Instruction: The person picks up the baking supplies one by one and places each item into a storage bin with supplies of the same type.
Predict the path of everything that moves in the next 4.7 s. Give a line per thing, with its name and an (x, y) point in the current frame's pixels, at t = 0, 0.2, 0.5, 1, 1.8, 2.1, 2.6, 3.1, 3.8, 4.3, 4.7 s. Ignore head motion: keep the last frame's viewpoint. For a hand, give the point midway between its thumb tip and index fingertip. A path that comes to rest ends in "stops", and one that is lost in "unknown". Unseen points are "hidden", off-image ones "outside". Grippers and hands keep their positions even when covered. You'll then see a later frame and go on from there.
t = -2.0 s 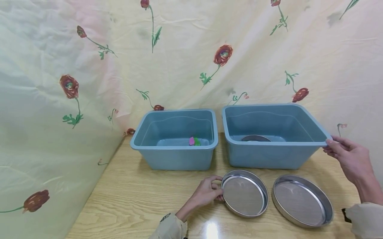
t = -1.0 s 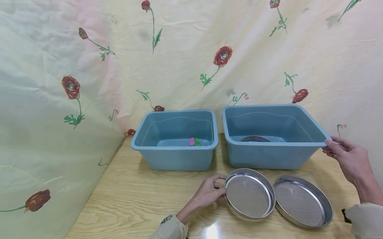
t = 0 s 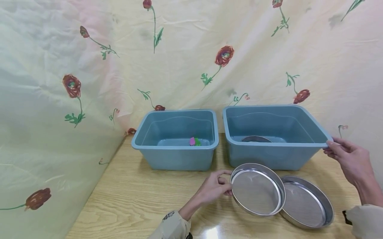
round metal sieve: (258, 190) (260, 189) (261, 186) (262, 184) (264, 175) (265, 172) (270, 167) (271, 166) (275, 158) (275, 148) (273, 142)
left hand: (241, 181) (242, 179) (243, 177) (243, 174) (245, 166) (246, 163) (249, 158) (250, 157) (253, 150) (254, 143) (253, 139)

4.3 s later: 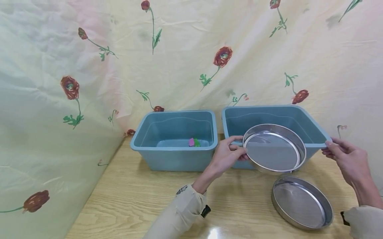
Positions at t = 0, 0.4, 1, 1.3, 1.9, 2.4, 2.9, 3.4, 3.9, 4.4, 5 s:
round metal sieve: (274, 149) (271, 142) (268, 137) (269, 135) (269, 131) (267, 129) (268, 124) (258, 137) stops
left hand: (253, 143) (252, 139) (250, 136) (251, 134) (251, 131) (250, 129) (252, 125) (255, 128) (257, 131) (263, 140) (271, 158)

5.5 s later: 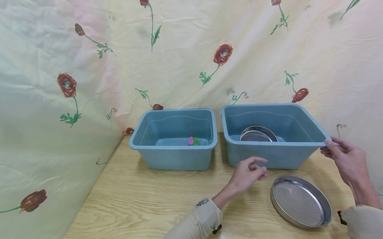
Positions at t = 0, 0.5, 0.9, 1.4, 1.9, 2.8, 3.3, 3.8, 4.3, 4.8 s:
left hand: (274, 165) (277, 174) (280, 180) (281, 183) (280, 185) (280, 188) (281, 190) stops

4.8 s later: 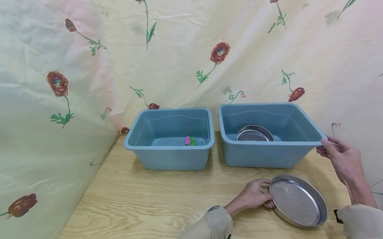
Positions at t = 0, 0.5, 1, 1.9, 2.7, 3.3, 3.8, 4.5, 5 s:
round metal sieve: (298, 200) (298, 201) (297, 200) (298, 195) (298, 191) (298, 190) (298, 187) (299, 183) (302, 181)
left hand: (281, 191) (280, 191) (279, 190) (279, 186) (278, 181) (278, 180) (277, 176) (278, 171) (279, 170)

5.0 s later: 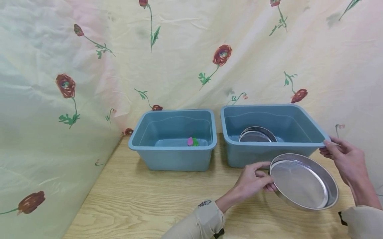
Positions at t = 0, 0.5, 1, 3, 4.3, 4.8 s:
round metal sieve: (304, 182) (307, 179) (310, 175) (294, 144) (275, 128) (269, 123)
left hand: (281, 170) (284, 168) (285, 164) (272, 140) (259, 127) (254, 124)

